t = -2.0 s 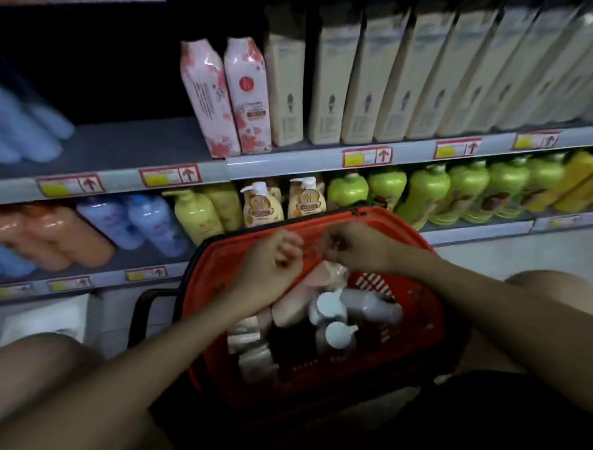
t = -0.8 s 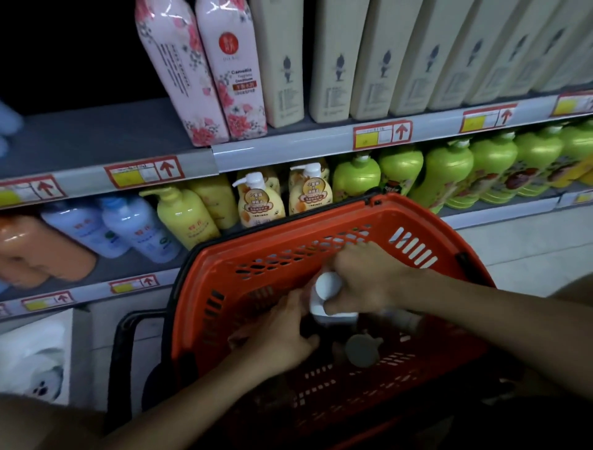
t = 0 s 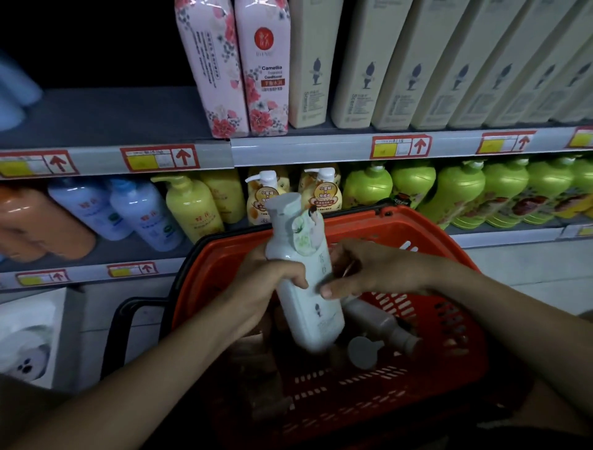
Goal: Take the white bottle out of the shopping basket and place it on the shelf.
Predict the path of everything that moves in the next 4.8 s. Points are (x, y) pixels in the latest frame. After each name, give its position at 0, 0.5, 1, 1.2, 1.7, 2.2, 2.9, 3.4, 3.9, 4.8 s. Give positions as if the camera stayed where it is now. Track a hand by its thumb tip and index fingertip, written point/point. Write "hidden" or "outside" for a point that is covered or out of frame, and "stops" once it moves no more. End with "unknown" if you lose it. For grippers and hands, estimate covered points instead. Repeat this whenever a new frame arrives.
pale green-white pump bottle: (307, 278) (291, 233) outside hidden hidden outside outside stops
pale green-white pump bottle: (362, 354) (362, 354) (362, 354) (362, 354) (362, 354) (362, 354) (362, 354) (362, 354) (362, 354) (337, 315)
left hand: (302, 283)/(313, 255) (287, 239)/(270, 183) (274, 90)/outside unknown
right hand: (322, 294)/(329, 272) (308, 275)/(304, 224) (315, 117)/(318, 4) unknown

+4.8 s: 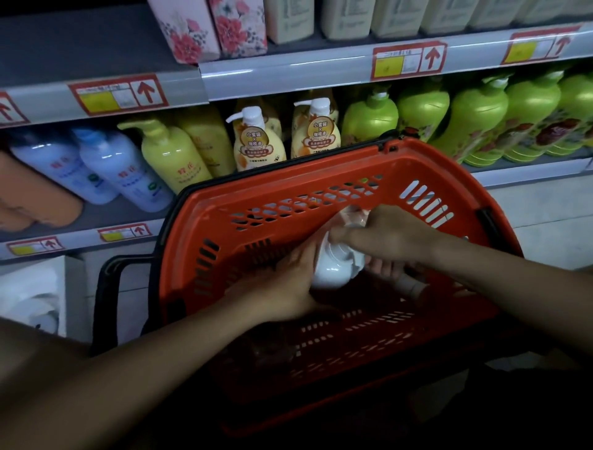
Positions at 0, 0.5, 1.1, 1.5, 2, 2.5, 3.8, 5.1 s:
pale green-white pump bottle: (336, 262) (308, 228) (313, 98) hidden hidden hidden hidden hidden
left hand: (338, 307)/(327, 235) (305, 217)/(308, 193) (292, 109)/(281, 57) unknown
right hand: (329, 234)/(363, 266) (347, 172)/(346, 211) (330, 155)/(321, 118) unknown

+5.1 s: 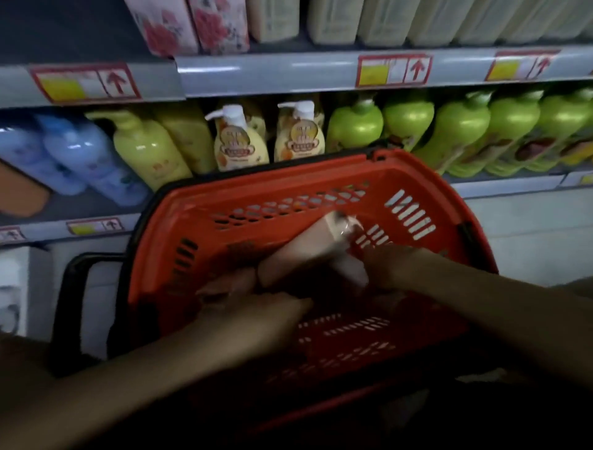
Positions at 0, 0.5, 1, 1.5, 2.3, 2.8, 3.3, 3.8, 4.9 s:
pale green-white pump bottle: (354, 272) (351, 283) (317, 285) (307, 290) (299, 289) (300, 291) (306, 281) (320, 6) hidden
left hand: (300, 342)/(309, 312) (282, 326)/(287, 305) (294, 311)/(298, 284) (316, 287)/(310, 280) (288, 287)/(278, 250) (281, 291)/(285, 254) (293, 288)/(294, 253) (286, 90)/outside unknown
right hand: (363, 282)/(367, 263) (350, 299)/(353, 289) (320, 260)/(319, 271) (317, 298)/(313, 292) (306, 284)/(309, 248) (311, 293)/(311, 253) (303, 291)/(296, 258) unknown

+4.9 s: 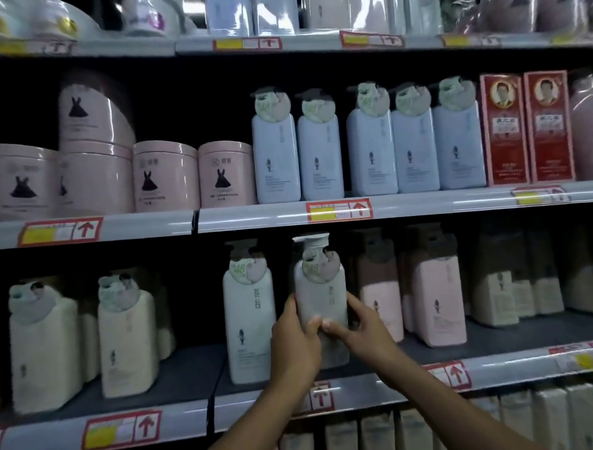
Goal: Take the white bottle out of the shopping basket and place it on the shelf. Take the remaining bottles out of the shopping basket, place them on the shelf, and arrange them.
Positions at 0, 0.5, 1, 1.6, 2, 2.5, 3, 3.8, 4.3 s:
left hand: (316, 312)/(304, 288) (312, 333)/(302, 303) (305, 339)/(288, 306) outside outside outside outside outside outside
right hand: (321, 323)/(326, 292) (321, 338)/(334, 310) (342, 331)/(357, 316) outside outside outside outside outside outside

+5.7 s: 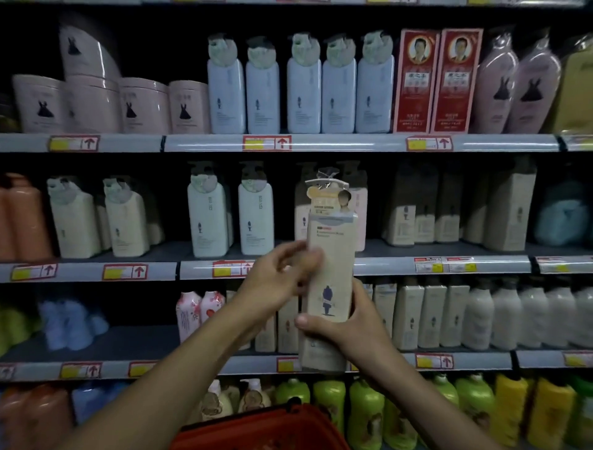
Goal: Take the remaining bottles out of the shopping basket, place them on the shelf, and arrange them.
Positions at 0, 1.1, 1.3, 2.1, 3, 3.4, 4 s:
beige plastic-wrapped pump bottle: (329, 278) (400, 200) (415, 207) (419, 206) hidden hidden hidden
left hand: (322, 249)/(320, 248) (413, 214)/(403, 210) (418, 214)/(408, 204) (421, 207)/(400, 194) outside outside (191, 446)/(201, 430)
right hand: (295, 327)/(321, 281) (407, 220)/(409, 190) (412, 221)/(418, 198) (410, 218)/(432, 202) outside outside outside

